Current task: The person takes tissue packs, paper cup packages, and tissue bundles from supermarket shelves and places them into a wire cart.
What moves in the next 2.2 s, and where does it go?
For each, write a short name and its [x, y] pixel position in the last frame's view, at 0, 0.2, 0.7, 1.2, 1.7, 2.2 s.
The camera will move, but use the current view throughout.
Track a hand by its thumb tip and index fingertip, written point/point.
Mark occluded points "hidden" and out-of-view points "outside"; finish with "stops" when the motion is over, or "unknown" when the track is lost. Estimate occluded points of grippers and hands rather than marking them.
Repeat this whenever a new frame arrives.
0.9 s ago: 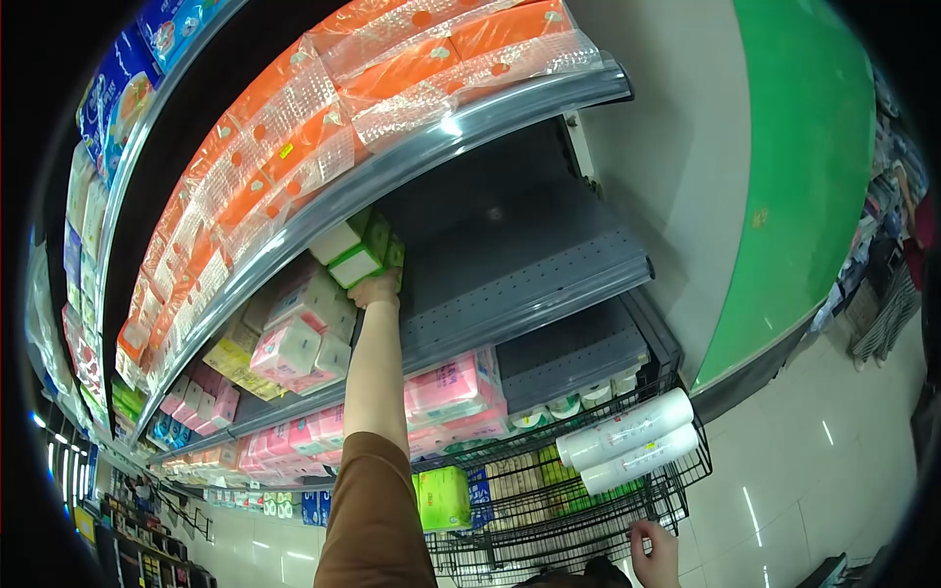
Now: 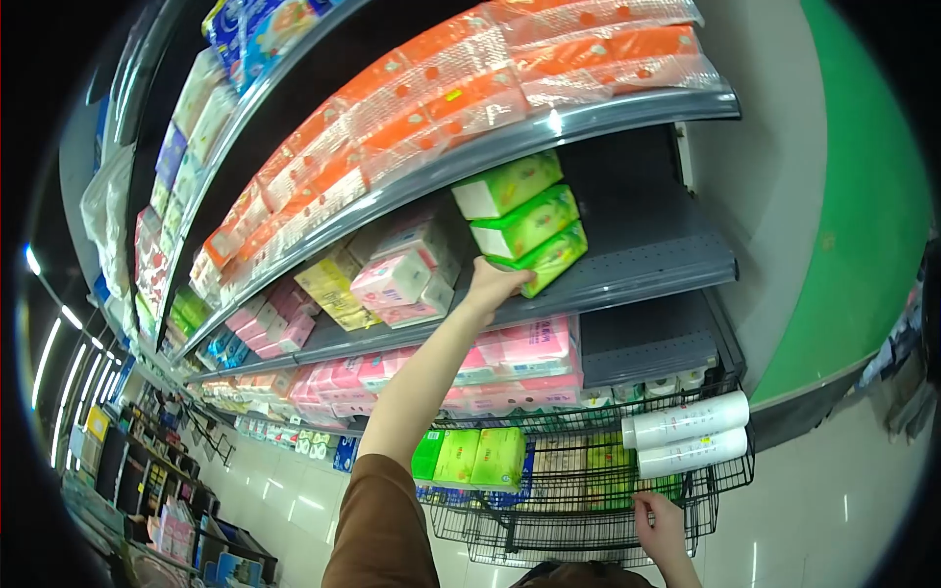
green tissue pack: [507, 184] [518, 186] [512, 262] [524, 519] [539, 486] [571, 450]
pair of green tissue packs: [535, 240] [544, 244] [560, 333] [531, 570] [513, 523] [531, 474]
left hand: [534, 274]/[512, 257] [540, 282]/[506, 260] [542, 384]/[507, 335] [544, 561]/[542, 533] [538, 533]/[497, 500] [552, 508]/[506, 486]
right hand: [640, 507]/[638, 500] [641, 516]/[639, 509] [647, 525]/[647, 517] [530, 553]/[523, 524] [517, 545]/[547, 486] [563, 490]/[594, 447]

